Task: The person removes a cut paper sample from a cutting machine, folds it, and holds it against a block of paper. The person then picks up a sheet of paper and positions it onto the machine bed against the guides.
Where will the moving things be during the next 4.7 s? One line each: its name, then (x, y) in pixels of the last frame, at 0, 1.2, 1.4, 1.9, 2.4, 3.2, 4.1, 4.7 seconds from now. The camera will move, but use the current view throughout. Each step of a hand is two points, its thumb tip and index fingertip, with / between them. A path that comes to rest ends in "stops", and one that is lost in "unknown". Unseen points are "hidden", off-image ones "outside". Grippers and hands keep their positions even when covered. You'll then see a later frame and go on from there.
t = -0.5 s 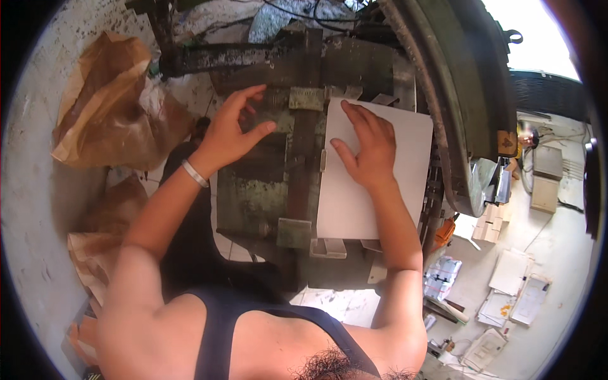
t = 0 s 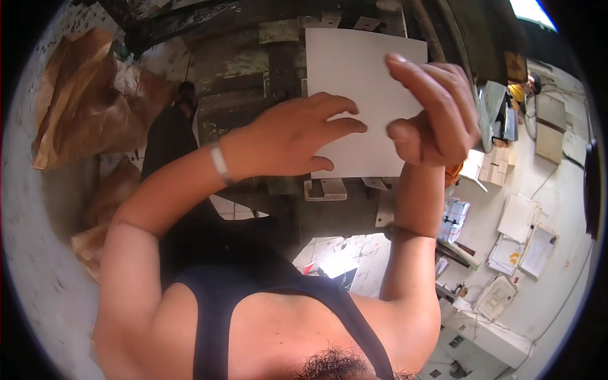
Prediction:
left hand: (328, 162)/(368, 124) (323, 173)/(371, 125) (322, 172)/(366, 126) (319, 172)/(358, 128) stops
right hand: (380, 132)/(411, 62) (320, 69)/(326, 35) (316, 69)/(325, 34) (331, 94)/(335, 56) (337, 61)/(335, 32) (332, 66)/(335, 32) (330, 66)/(331, 31) (330, 69)/(328, 35)

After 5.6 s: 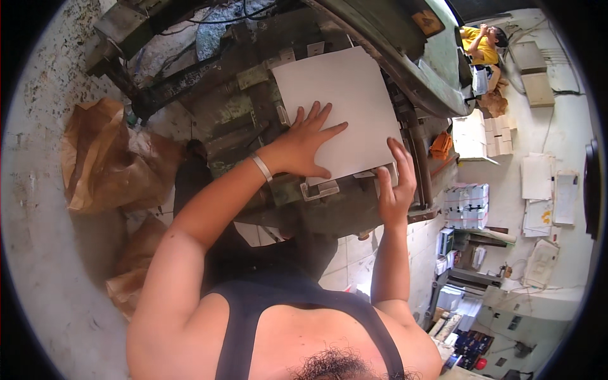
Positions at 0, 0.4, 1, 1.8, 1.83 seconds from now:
left hand: (319, 175)/(344, 126) (255, 106)/(258, 81) (210, 132)/(238, 113) (211, 126)/(256, 127) (211, 126)/(256, 127)
right hand: (378, 165)/(390, 141) (347, 213)/(356, 200) (259, 152)/(252, 131) (246, 149)/(253, 125) (246, 149)/(253, 125)

